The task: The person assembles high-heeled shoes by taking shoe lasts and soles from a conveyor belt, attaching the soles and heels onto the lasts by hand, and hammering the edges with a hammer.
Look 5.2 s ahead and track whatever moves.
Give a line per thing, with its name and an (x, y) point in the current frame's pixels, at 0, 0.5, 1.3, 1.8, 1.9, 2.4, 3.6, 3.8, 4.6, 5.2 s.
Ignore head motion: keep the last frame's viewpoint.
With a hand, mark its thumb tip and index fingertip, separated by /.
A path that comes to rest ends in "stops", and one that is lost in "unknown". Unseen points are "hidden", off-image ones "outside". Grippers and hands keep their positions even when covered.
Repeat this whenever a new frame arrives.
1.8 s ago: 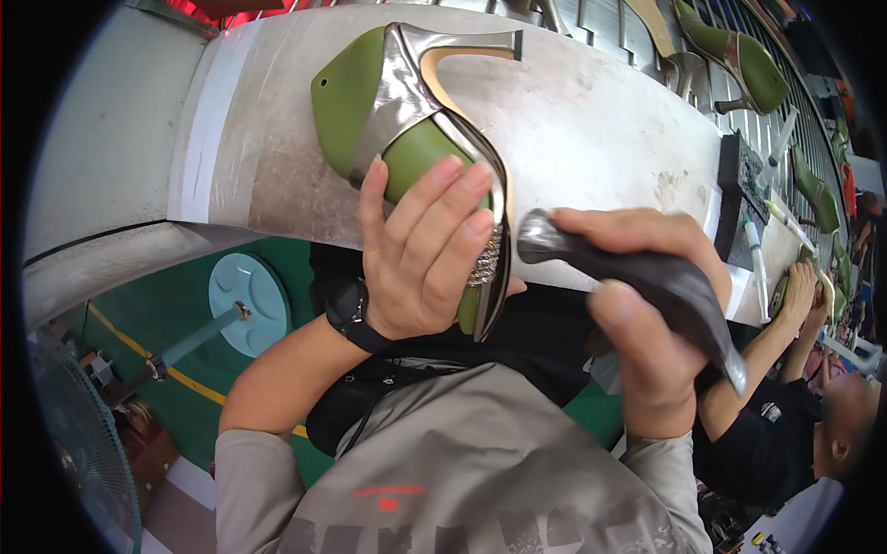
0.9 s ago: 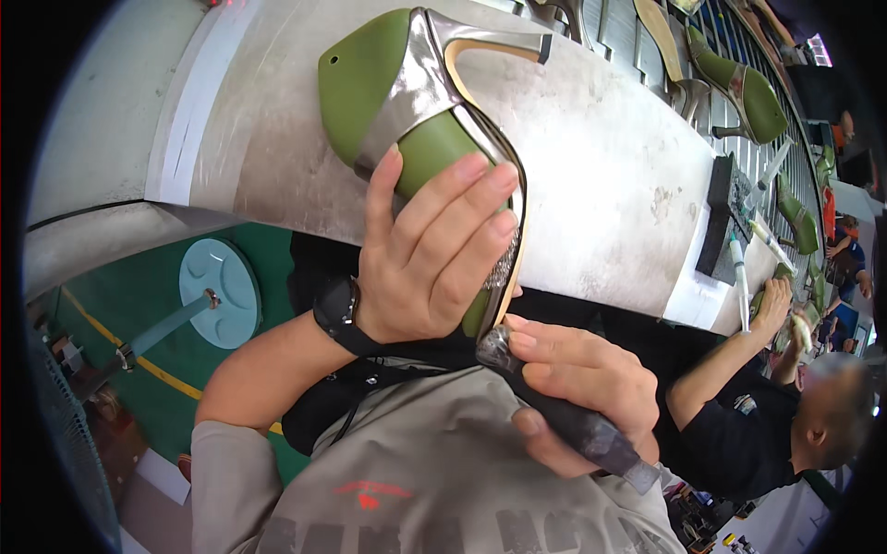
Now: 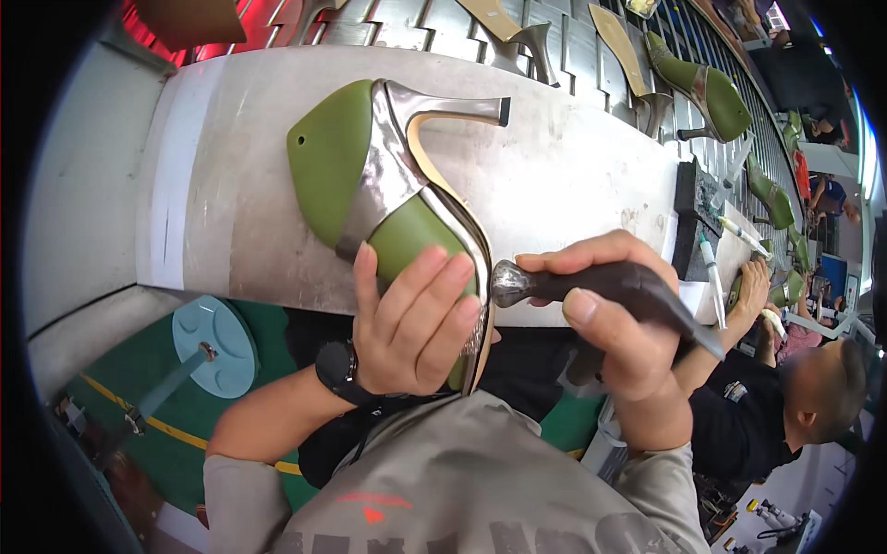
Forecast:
high-heeled sandal on green last: (399, 222) (416, 239) (410, 233) (397, 224) (396, 223) (408, 223) (479, 359) (487, 395) (459, 411) (485, 337)
cobbler's hammer: (617, 288) (583, 177) (563, 169) (559, 165) (621, 235) (668, 305) (599, 221) stops
left hand: (493, 334)/(464, 292) (484, 348)/(495, 333) (485, 334)/(496, 323) (490, 329)/(467, 298) (490, 327)/(467, 293) (516, 327)/(487, 273) (285, 404)/(381, 323) (251, 431)/(395, 398) (393, 470)/(411, 345) (370, 270)/(394, 179)
right hand: (569, 300)/(554, 259) (513, 180)/(498, 171) (528, 96)/(507, 122) (526, 108)/(510, 131) (639, 191)/(604, 194) (744, 352)/(687, 302) (555, 427)/(474, 365) (585, 378)/(489, 327) (478, 431)/(542, 404) (548, 431)/(565, 334)

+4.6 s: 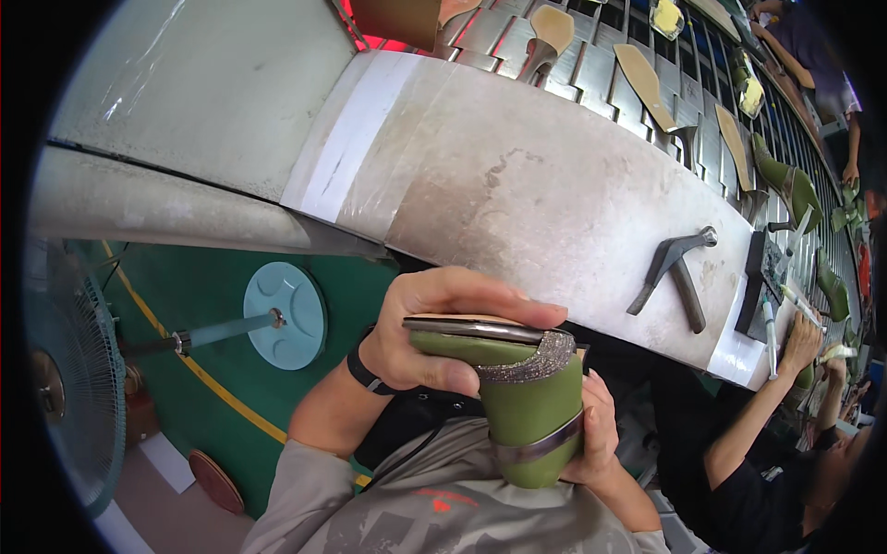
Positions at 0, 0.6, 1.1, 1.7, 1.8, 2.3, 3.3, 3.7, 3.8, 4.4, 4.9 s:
high-heeled sandal on green last: (524, 388) (558, 316) (732, 79) (733, 107) stops
green last with rhinestone-strap upper: (748, 90) (748, 90) (748, 90) (748, 90) (748, 90) (746, 133) (463, 219) (442, 185) (441, 183) (445, 175) (443, 177)
tan sole with metallic high heel: (736, 154) (736, 154) (745, 141) (756, 124) (761, 115) (750, 80) (589, 207) (618, 180) stops
left hand: (464, 392)/(515, 288) (507, 209)/(521, 178) (561, 264)/(571, 239) (546, 271)/(549, 250) (540, 273)/(545, 250) (528, 277)/(530, 259) (462, 245)/(494, 185) (437, 233)/(477, 149) (443, 241)/(495, 151) (461, 238)/(534, 160) (470, 224)/(539, 159)
right hand: (525, 436)/(597, 402) (598, 427)/(629, 339) (741, 77)/(740, 84) (759, 140)/(768, 145) (763, 127)/(773, 135) (738, 86)/(768, 98) (573, 183)/(545, 182) (704, 152)/(715, 148) (726, 211)/(728, 202) (519, 243)/(524, 248) (517, 247)/(525, 244)

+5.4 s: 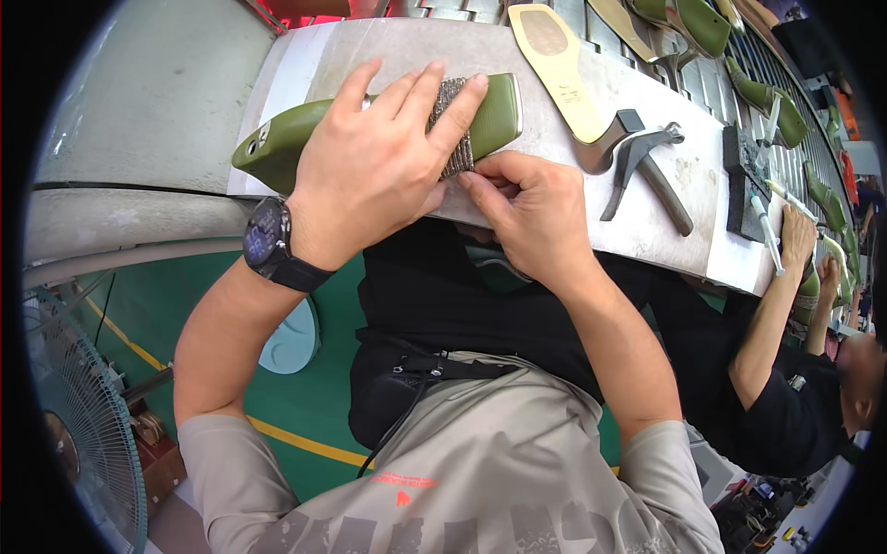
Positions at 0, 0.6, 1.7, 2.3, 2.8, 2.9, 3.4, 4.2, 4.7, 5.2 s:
green last with rhinestone-strap upper: (391, 132) (410, 142) (422, 134) (425, 141) (418, 30) (409, 37) (424, 59) (640, 71) (610, 143) (647, 163)
tan sole with metallic high heel: (565, 87) (565, 87) (565, 87) (565, 87) (565, 87) (553, 98) (559, 281) (636, 316) (674, 341) (712, 296)
left hand: (426, 161)/(477, 77) (443, 160)/(471, 80) (443, 152)/(476, 82) (430, 176)/(438, 95) (460, 102)/(429, 11) (393, 36)/outside outside (750, 89)/(651, 8) (679, 426)/(693, 74) (708, 326)/(700, 53)
right hand: (470, 171)/(477, 167) (486, 139)/(482, 136) (476, 115)/(474, 124) (620, 136)/(642, 122) (554, 120)/(555, 124) (552, 150)/(568, 134) (562, 298)/(550, 272) (617, 284)/(560, 287) (602, 318)/(550, 310) (669, 309)/(600, 276)

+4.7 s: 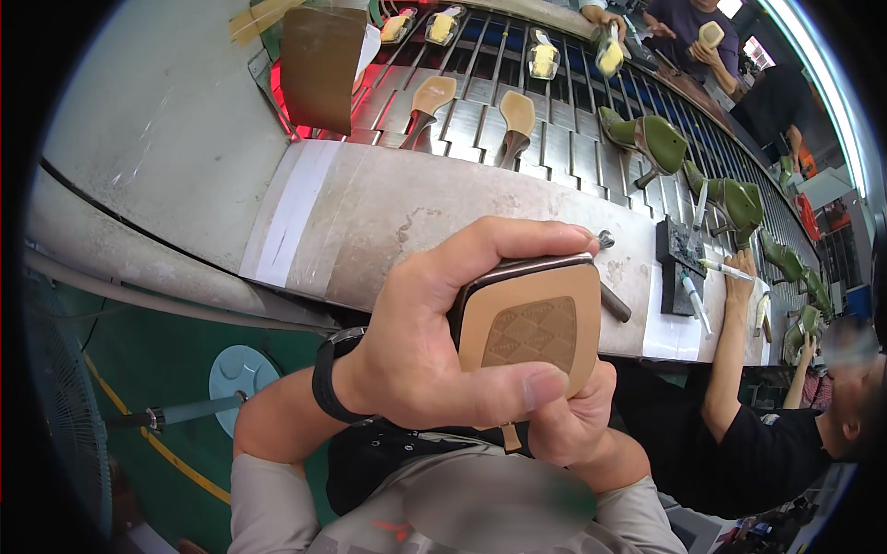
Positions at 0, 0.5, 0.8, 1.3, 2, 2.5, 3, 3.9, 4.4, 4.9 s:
green last with rhinestone-strap upper: (485, 288) (505, 290) (518, 281) (477, 321) (537, 237) (529, 240) (532, 234) (431, 333) (439, 353) (503, 278)
tan sole with metallic high heel: (527, 353) (553, 339) (562, 334) (536, 393) (576, 253) (577, 253) (581, 252) (435, 393) (454, 409) (512, 337)
left hand: (548, 400)/(564, 229) (566, 357)/(578, 208) (575, 308)/(590, 209) (532, 302)/(518, 279) (573, 303)/(566, 188) (571, 293)/(572, 218) (570, 283)/(570, 222) (447, 409)/(414, 311) (470, 427)/(427, 337) (441, 274)/(478, 251)
right hand: (522, 369)/(492, 367) (565, 362)/(522, 346) (571, 346)/(529, 335) (463, 415)/(472, 417) (547, 293)/(528, 280) (549, 299)/(528, 280) (547, 299)/(527, 280) (446, 405)/(483, 391) (470, 404)/(505, 404) (540, 314)/(560, 284)

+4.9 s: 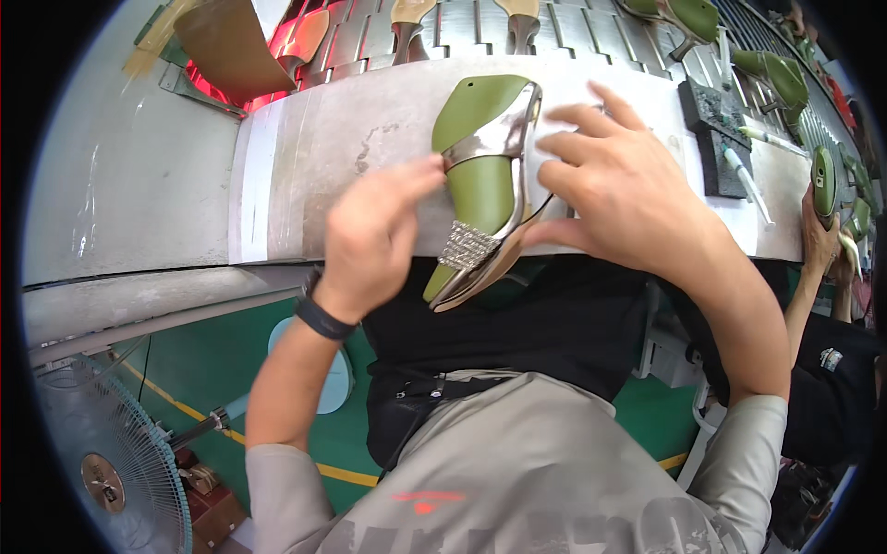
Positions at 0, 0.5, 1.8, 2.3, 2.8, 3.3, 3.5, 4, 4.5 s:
green last with rhinestone-strap upper: (481, 180) (457, 191) (430, 186) (456, 191) (434, 191) (439, 189) (438, 189) (447, 186) (381, 160)
tan sole with metallic high heel: (510, 252) (523, 233) (468, 180) (499, 179) (486, 178) (486, 172) (486, 169) (493, 170) (417, 185)
left hand: (407, 196)/(438, 157) (481, 121)/(487, 75) (450, 60)/(460, 74) (484, 49)/(492, 68) (455, 52)/(470, 65) (465, 50)/(474, 64) (463, 46)/(480, 62) (475, 60)/(478, 64) (401, 226)/(342, 152)
right hand: (542, 217)/(559, 173) (567, 229)/(589, 121) (475, 92)/(451, 130) (474, 88)/(524, 108) (448, 132)/(469, 119) (454, 153)/(465, 118) (457, 160)/(467, 109) (465, 162)/(476, 126) (427, 191)/(406, 114)

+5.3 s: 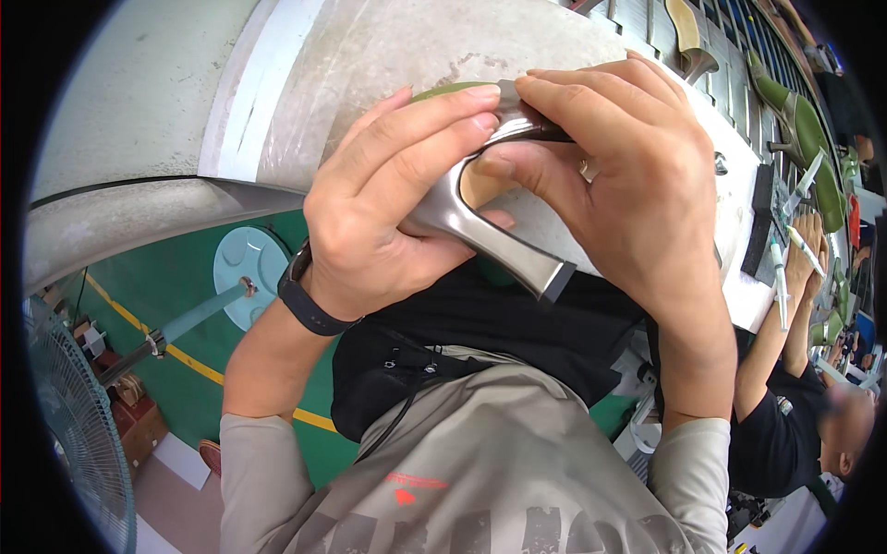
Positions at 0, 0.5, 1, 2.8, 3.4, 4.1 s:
cobbler's hammer: (714, 180) (714, 180) (714, 180) (644, 233) (623, 237) (663, 272)
green last with rhinestone-strap upper: (492, 111) (538, 87) (545, 99) (581, 94) (578, 91) (572, 124)
tan sole with metallic high heel: (492, 180) (531, 141) (527, 162) (601, 129) (593, 131) (576, 173)
left hand: (501, 209)/(485, 109) (470, 185)/(539, 64) (499, 195)/(544, 89) (540, 142)/(571, 40) (542, 181)/(576, 42) (532, 205)/(595, 68)
right hand: (513, 157)/(536, 86) (550, 134)/(576, 49) (557, 139)/(577, 59) (597, 191)/(637, 142) (567, 202)/(613, 149) (609, 242)/(633, 194)

